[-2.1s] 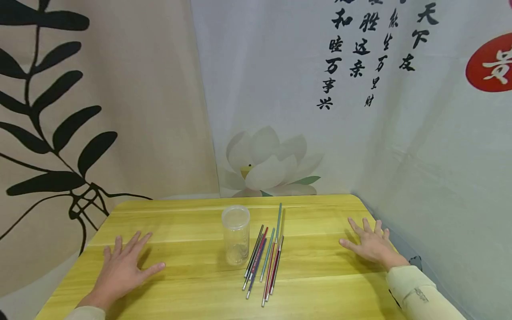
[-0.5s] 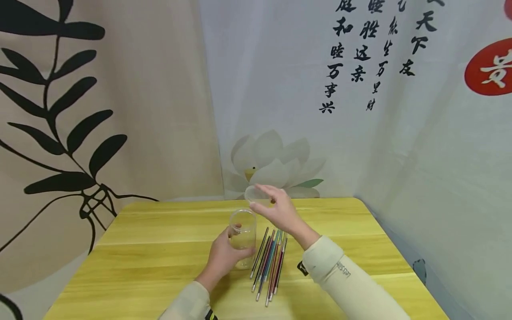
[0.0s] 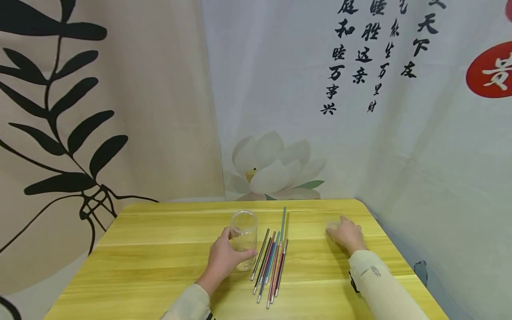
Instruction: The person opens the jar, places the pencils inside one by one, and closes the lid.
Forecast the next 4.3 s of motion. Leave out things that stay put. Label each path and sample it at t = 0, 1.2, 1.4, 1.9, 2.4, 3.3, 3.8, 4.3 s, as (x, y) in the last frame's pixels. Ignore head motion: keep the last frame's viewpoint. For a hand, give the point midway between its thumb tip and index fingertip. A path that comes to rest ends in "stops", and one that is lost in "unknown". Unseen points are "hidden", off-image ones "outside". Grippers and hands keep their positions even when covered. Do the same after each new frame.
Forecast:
yellow pencil: (287, 228) (286, 229) (286, 229) (288, 181) (247, 196) (243, 233) stops
right hand: (329, 222) (284, 226) (285, 227) (281, 179) (245, 181) (266, 200) (278, 216) (282, 217)

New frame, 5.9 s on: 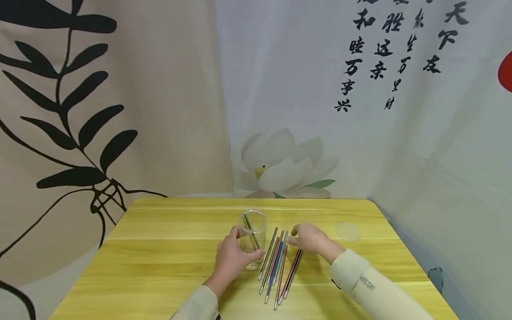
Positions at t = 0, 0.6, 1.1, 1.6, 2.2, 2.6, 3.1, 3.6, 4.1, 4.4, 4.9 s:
black striped pencil: (294, 273) (293, 265) (309, 258) (305, 257) (267, 197) (263, 199) (253, 227) (255, 235) (256, 234) (258, 234) (257, 230)
red patterned pencil: (290, 276) (289, 270) (312, 270) stops

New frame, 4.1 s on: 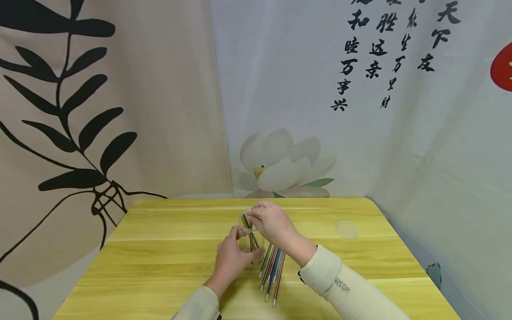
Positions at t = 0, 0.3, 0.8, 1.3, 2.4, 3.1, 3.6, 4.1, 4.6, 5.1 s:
teal pencil: (278, 263) (278, 263) (278, 263) (281, 255) (286, 260) (287, 198) (277, 206) (269, 228) (270, 221) (267, 197)
right hand: (243, 217) (248, 212) (276, 226) (278, 237) (281, 235) (294, 172) (278, 189) (265, 208) (268, 205) (275, 180)

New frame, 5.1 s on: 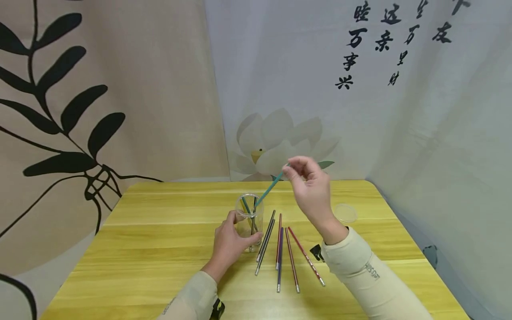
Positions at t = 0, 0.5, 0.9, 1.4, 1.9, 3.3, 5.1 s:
teal pencil: (270, 188) (257, 215) (257, 215) (257, 215) hidden hidden hidden
red patterned pencil: (306, 256) (306, 256) (288, 230) (257, 185) (249, 228) (249, 228) hidden
red striped pencil: (292, 260) (292, 260) (292, 260) (292, 260) (292, 260) (298, 242) (251, 230)
right hand: (278, 170) (280, 216) unknown

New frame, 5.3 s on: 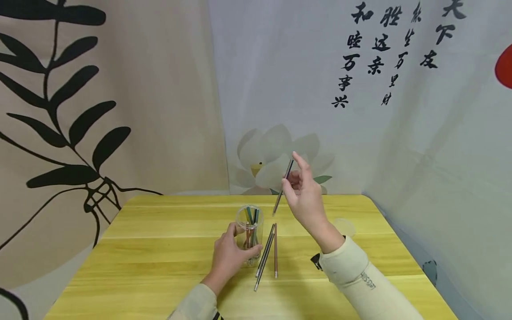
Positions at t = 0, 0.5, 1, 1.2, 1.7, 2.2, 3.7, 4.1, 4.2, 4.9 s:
purple pencil: (283, 186) (250, 231) (251, 232) hidden hidden hidden hidden hidden hidden hidden
red striped pencil: (276, 251) (276, 251) (276, 251) (276, 251) (293, 250) (296, 246) (254, 225) stops
dark striped pencil: (265, 250) (265, 250) (265, 250) (265, 250) (289, 249) (291, 252) (285, 258) (291, 225) (292, 217) (266, 194)
right hand: (281, 171) (242, 212) (253, 205) (266, 206) (278, 226) (275, 216) (274, 258) unknown

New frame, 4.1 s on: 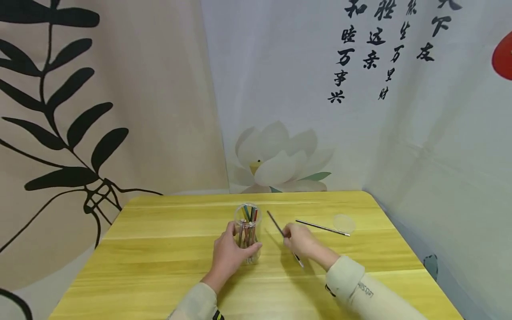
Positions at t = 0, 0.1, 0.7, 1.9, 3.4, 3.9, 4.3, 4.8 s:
dark striped pencil: (288, 223) (290, 214) (262, 191) hidden hidden hidden hidden hidden
black pencil with silver tip: (322, 228) (322, 228) (322, 228) (322, 228) (322, 228) (319, 230) (316, 241) (316, 241)

